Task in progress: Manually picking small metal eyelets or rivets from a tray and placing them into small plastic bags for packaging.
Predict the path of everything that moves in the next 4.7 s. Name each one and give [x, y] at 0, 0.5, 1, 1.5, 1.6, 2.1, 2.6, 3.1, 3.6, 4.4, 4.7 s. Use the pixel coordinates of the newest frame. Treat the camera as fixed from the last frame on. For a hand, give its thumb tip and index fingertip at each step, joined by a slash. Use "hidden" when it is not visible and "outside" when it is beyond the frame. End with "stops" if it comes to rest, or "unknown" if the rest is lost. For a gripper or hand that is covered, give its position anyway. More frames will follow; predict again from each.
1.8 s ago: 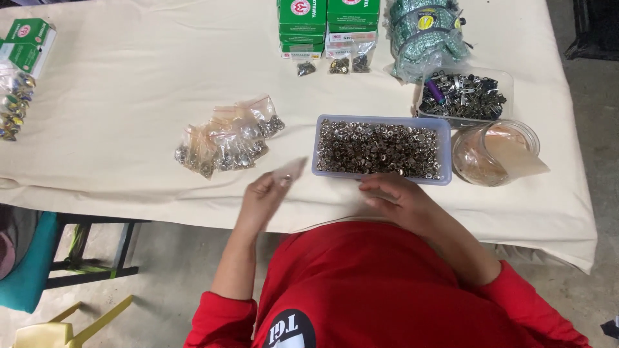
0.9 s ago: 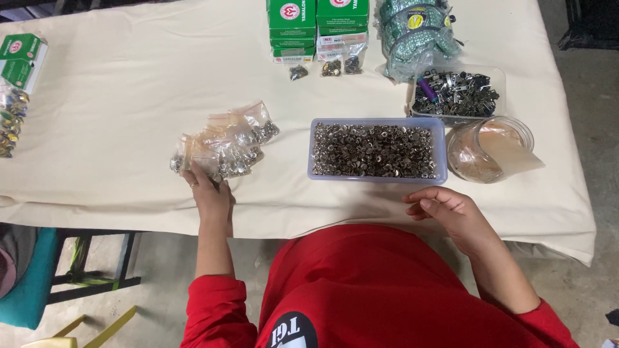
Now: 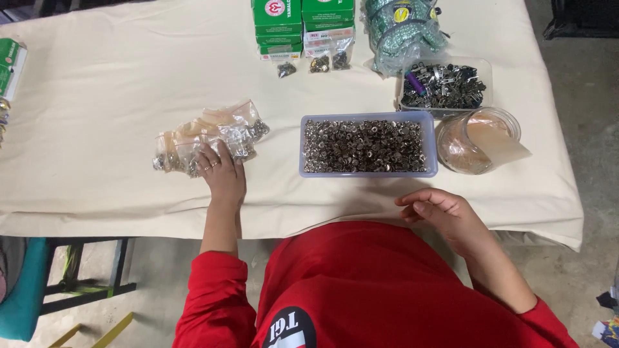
small clear zip bag of eyelets: hidden hidden hidden [483, 139] [483, 139] [408, 141] [357, 175] [362, 196] [348, 204] [325, 216] [298, 174]
left hand: [240, 163]/[219, 144] [251, 163]/[228, 141] [270, 167]/[253, 146] [270, 166]/[253, 144] [270, 165]/[252, 144] [370, 195]/[364, 154] [356, 175]/[358, 165] [370, 209]/[374, 199] [358, 234]/[377, 208] [331, 233]/[344, 204] [296, 174]/[300, 151]
right hand: [415, 204]/[402, 199] [435, 205]/[421, 197] [514, 158]/[512, 153] [488, 145]/[484, 150] [495, 139]/[490, 144] [460, 137]/[452, 146] [400, 176]/[398, 161] [370, 207]/[364, 202] [360, 233]/[339, 232] [313, 148]/[299, 135] [326, 155]/[323, 149]

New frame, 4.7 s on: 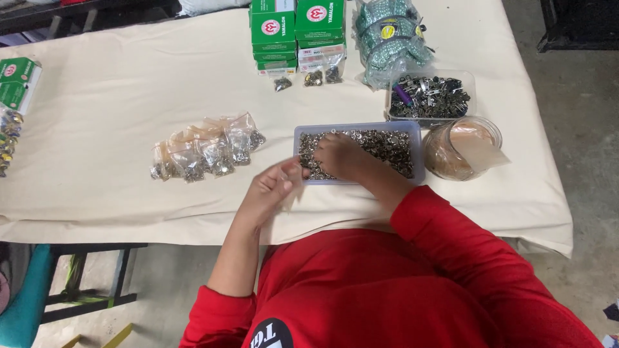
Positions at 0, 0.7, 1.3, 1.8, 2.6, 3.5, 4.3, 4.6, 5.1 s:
small clear zip bag of eyelets: [293, 181] [323, 148] [328, 151] stops
handful of metal eyelets: hidden hidden [373, 151] [373, 156] [350, 139] [347, 138] [347, 137] [352, 140] [347, 138]
left hand: [291, 180]/[296, 159] [335, 155]/[323, 128] [340, 160]/[328, 133] [340, 160]/[329, 133] [341, 162]/[332, 136] stops
right hand: [323, 164]/[320, 159] [363, 166]/[356, 152] [375, 143]/[374, 137] [369, 147]/[368, 143] [351, 148]/[344, 136] [351, 145]/[344, 136] [344, 143]/[338, 135] [346, 134]/[341, 128] [343, 143]/[336, 138]

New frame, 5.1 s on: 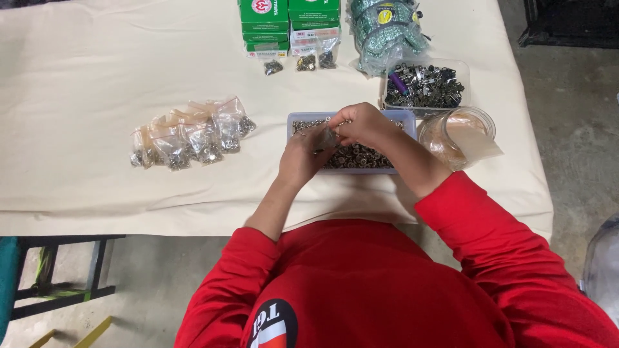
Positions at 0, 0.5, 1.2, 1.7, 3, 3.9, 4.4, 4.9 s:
handful of metal eyelets: [342, 125] [338, 134] [345, 129] [341, 136] stops

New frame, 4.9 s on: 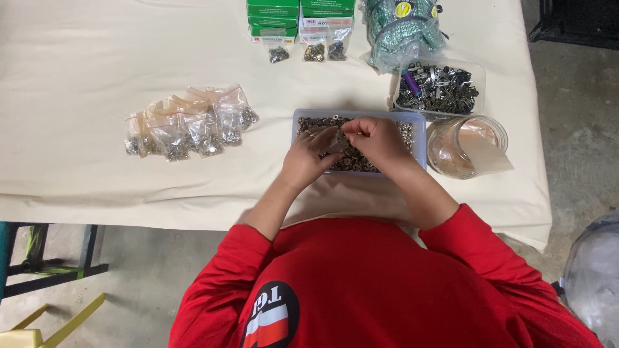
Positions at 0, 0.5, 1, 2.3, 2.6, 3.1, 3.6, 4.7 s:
right hand: [354, 137]/[343, 127] [353, 135]/[338, 128] [371, 146]/[365, 140] [364, 135]/[352, 127] [361, 135]/[352, 124] [359, 137]/[346, 130] [363, 139]/[350, 131] [345, 131]/[337, 115]

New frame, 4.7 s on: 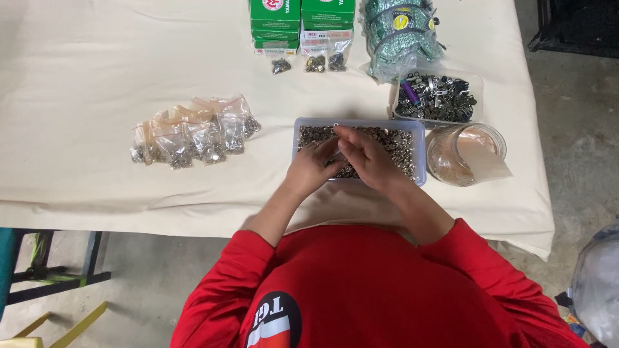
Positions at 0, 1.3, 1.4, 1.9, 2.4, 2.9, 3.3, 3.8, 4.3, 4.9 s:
small clear zip bag of eyelets: [336, 155] [174, 146] [175, 147] [173, 155] stops
small clear zip bag: hidden hidden hidden hidden [492, 134] [375, 162] [350, 187] [352, 200] [338, 219] [331, 221]
left hand: [349, 163]/[344, 139] [197, 165]/[157, 156] [200, 165]/[156, 155] [310, 180]/[286, 148] [352, 203]/[355, 169] [362, 187]/[372, 172] [342, 188]/[346, 185] [355, 202]/[359, 198] [349, 211]/[359, 200] [344, 230]/[354, 211]
right hand: [343, 139]/[336, 124] [508, 153]/[506, 138] [502, 152]/[497, 143] [459, 169]/[466, 173] [522, 133]/[514, 135] [396, 158]/[392, 158] [382, 180]/[376, 167] [362, 206]/[358, 195] [349, 215]/[345, 211] [353, 224]/[338, 221]

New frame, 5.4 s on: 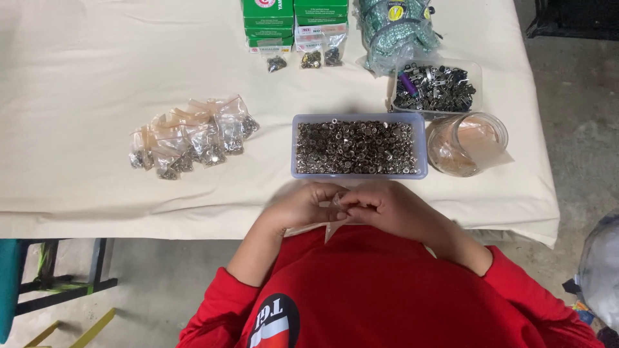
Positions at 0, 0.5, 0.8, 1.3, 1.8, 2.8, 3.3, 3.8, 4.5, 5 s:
small clear zip bag: [336, 215] [316, 182] [317, 157] [328, 138] [337, 138] [343, 143] stops
handful of metal eyelets: hidden hidden hidden [366, 142] [374, 142] [356, 139] [368, 129] [358, 134] [372, 130] [355, 135]
left hand: [345, 221]/[355, 200] [321, 186]/[326, 164] [325, 162]/[323, 139] [343, 142]/[330, 121] [347, 147]/[336, 123] [349, 152]/[342, 129] stops
right hand: [347, 213]/[335, 205] [346, 168]/[340, 143] [350, 161]/[341, 146] [369, 134]/[363, 126] [372, 130]/[367, 126] [359, 139]/[350, 133] [368, 131]/[359, 121] [356, 134]/[350, 125] [372, 126]/[366, 117] [360, 135]/[351, 125]

